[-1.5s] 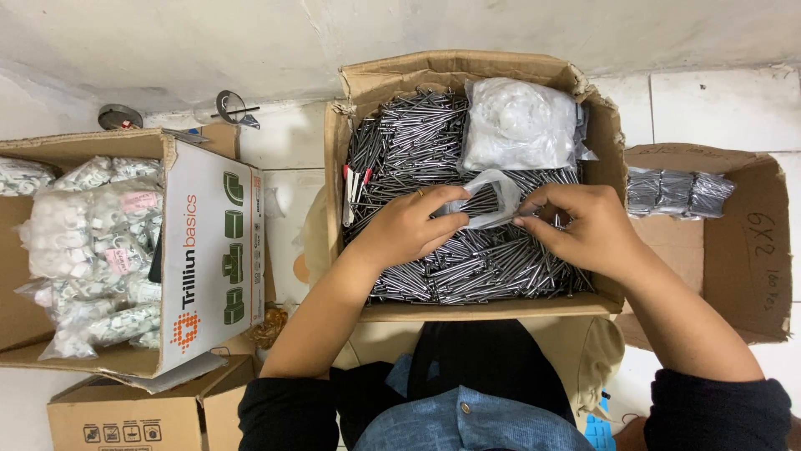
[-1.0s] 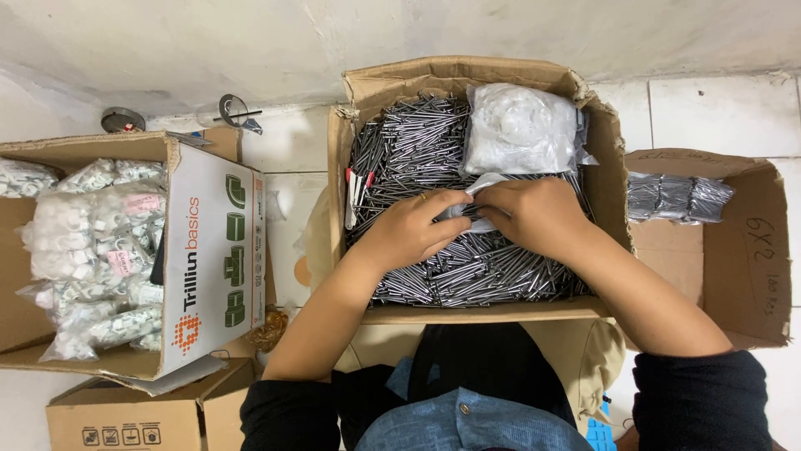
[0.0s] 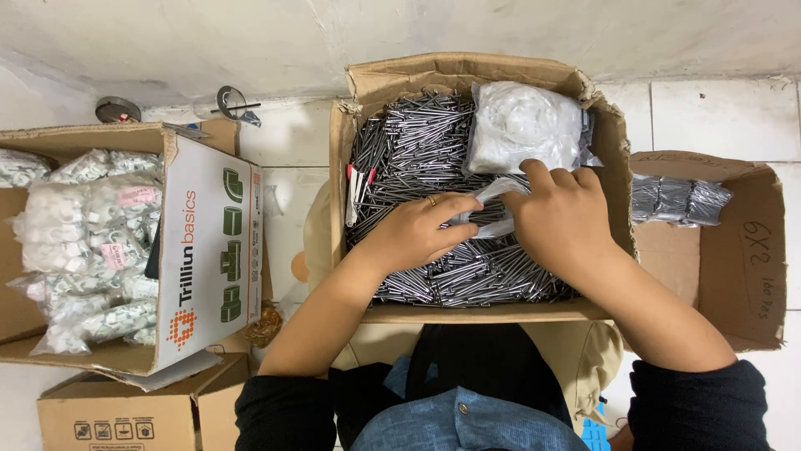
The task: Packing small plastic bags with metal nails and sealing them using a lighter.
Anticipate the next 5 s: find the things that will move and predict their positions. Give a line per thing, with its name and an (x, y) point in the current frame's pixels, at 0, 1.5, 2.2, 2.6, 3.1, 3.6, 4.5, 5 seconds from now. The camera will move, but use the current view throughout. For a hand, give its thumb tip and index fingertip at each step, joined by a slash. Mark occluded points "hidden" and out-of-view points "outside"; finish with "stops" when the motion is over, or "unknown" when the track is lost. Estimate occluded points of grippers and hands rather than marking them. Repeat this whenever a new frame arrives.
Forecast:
left hand: (464, 232)/(471, 230) (460, 225)/(468, 224) (463, 227)/(468, 224) (462, 226)/(469, 224) (462, 224)/(468, 222) (463, 227)/(469, 218) (463, 237)/(465, 166) (458, 226)/(468, 173)
right hand: (524, 201)/(520, 207) (534, 262)/(527, 258) (522, 217)/(517, 215) (507, 207)/(499, 208) (521, 255)/(512, 250) (523, 258)/(517, 250) (506, 210)/(498, 215) (497, 217)/(482, 207)

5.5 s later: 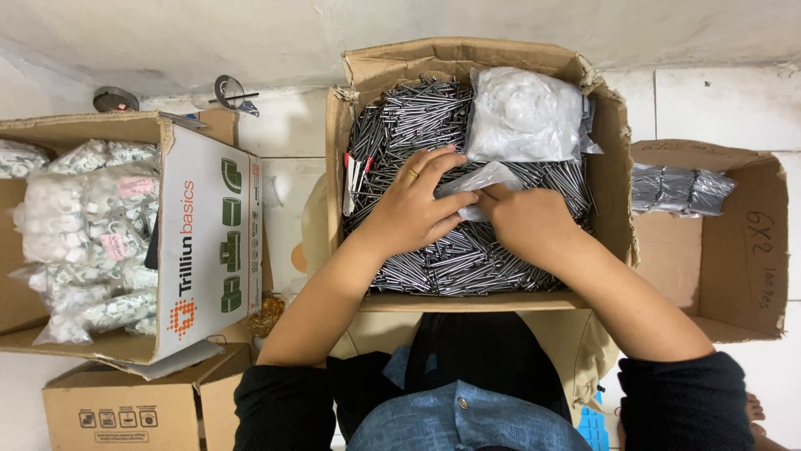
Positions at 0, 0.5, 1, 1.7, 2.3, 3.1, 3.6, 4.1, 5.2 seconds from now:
left hand: (464, 212)/(474, 196) (462, 208)/(466, 202) (442, 194)/(442, 187) (462, 215)/(456, 200) (457, 205)/(458, 201) (457, 220)/(455, 220) (459, 217)/(464, 215) stops
right hand: (503, 211)/(482, 201) (519, 213)/(498, 203) (505, 192)/(498, 193) (524, 225)/(521, 221) (511, 225)/(516, 216) (477, 201)/(477, 201) (486, 194)/(475, 195) (487, 195)/(477, 195) (495, 191)/(486, 191)

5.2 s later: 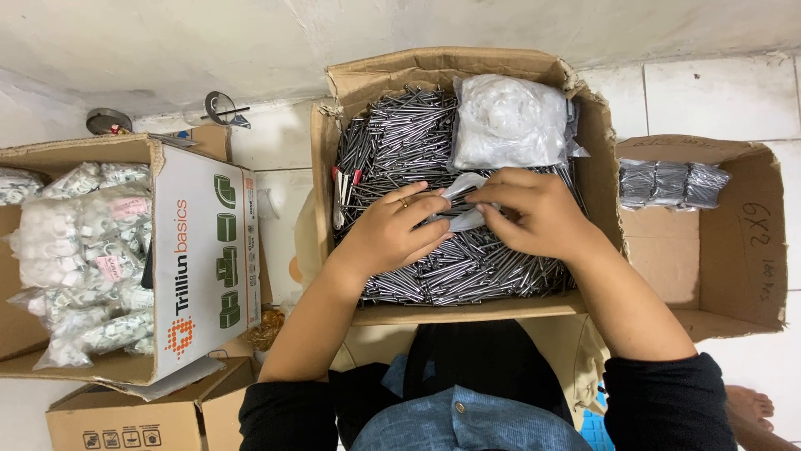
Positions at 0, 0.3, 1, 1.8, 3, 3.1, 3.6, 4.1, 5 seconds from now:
small clear plastic bag of nails: (461, 202) (455, 184) (455, 187) (458, 190) (463, 200) stops
small bunch of metal nails: hidden hidden hidden hidden (519, 205) (549, 179) (463, 193) hidden hidden
left hand: (448, 228)/(446, 226) (432, 198)/(428, 190) (437, 212)/(433, 157) (434, 215)/(443, 213) (436, 226)/(450, 225) (439, 228)/(451, 227) (437, 224)/(453, 221) stops
right hand: (479, 203)/(469, 204) (508, 228)/(496, 229) (477, 217)/(481, 181) (489, 197)/(488, 190) (509, 216)/(502, 207) (539, 185)/(537, 175) (483, 193)/(475, 191) (508, 226)/(515, 218) (509, 179)/(503, 175)

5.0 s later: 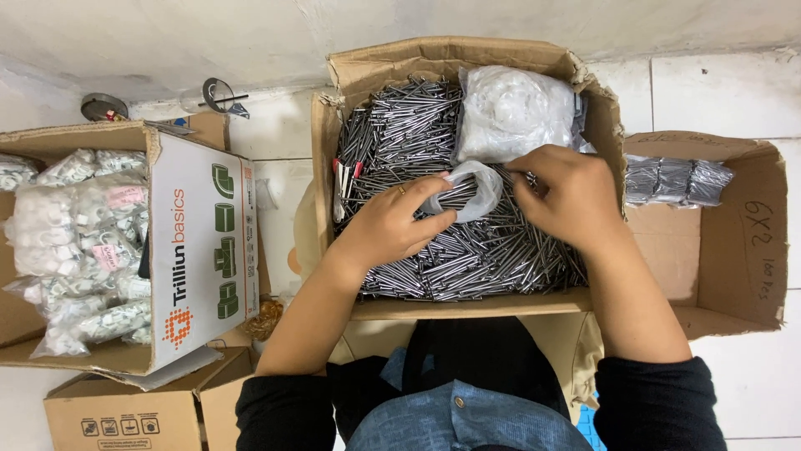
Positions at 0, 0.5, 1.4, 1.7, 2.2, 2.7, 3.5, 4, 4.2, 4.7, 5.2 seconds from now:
small bunch of metal nails: hidden hidden hidden hidden hidden hidden hidden (531, 200) (592, 165) (466, 187) hidden
right hand: (517, 174)/(511, 170) (507, 219)/(513, 212) (482, 188)/(480, 190) (486, 190)/(481, 194) (479, 193)/(479, 197) (476, 185)/(475, 189) (512, 214)/(504, 211) (526, 208)/(525, 201) (572, 169)/(579, 162) (482, 186)/(480, 186) (496, 184)/(493, 182)

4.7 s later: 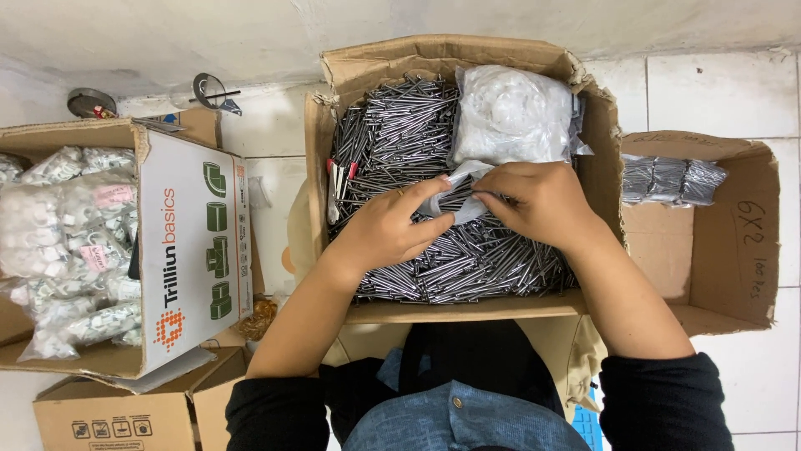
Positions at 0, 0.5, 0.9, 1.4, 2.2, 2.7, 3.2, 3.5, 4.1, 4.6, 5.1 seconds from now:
small clear plastic bag of nails: (461, 193) (465, 191) (468, 189) (467, 190) (459, 192) (468, 191) (467, 191) (466, 191) (464, 190) (431, 200) (443, 196)
right hand: (479, 189)/(477, 189) (494, 187)/(491, 185) (499, 229)/(500, 221) (504, 225)/(512, 215) (475, 198)/(462, 198) (516, 214)/(514, 215) (489, 225)/(503, 214) (472, 222)/(487, 209) (545, 203)/(546, 208) (461, 201)/(460, 197) (469, 202)/(461, 202)

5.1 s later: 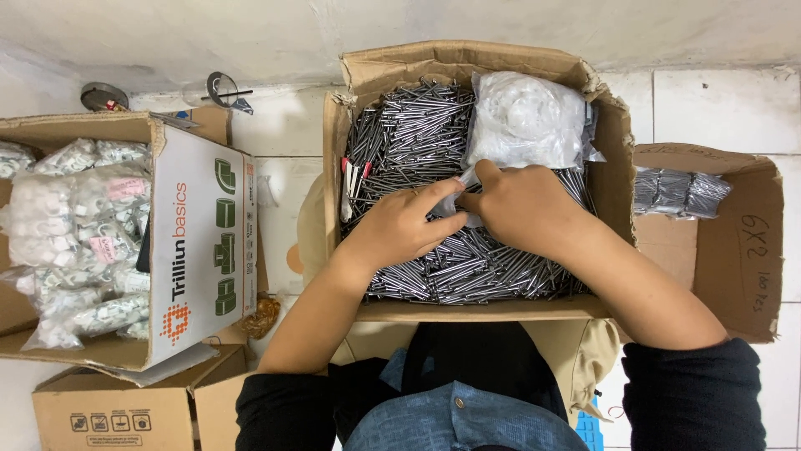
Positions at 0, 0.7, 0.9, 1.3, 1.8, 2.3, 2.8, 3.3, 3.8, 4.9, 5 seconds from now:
small clear plastic bag of nails: (459, 197) (478, 191) (478, 194) (477, 192) (479, 193) (480, 193) (479, 193) (475, 199) (486, 191) (468, 196) (468, 195)
small bunch of metal nails: hidden (498, 235) (507, 236) (506, 184) hidden hidden hidden hidden hidden hidden hidden
small bunch of metal nails: hidden hidden hidden hidden hidden (500, 237) (502, 187) hidden hidden hidden hidden
right hand: (485, 204)/(476, 204) (499, 244)/(500, 233) (507, 243)/(501, 233) (523, 182)/(521, 177) (522, 207)/(514, 205) (497, 245)/(489, 234) (514, 185)/(515, 176) (501, 197)/(491, 192) (507, 241)/(507, 242) (502, 194)/(490, 191) (500, 189)/(492, 190)

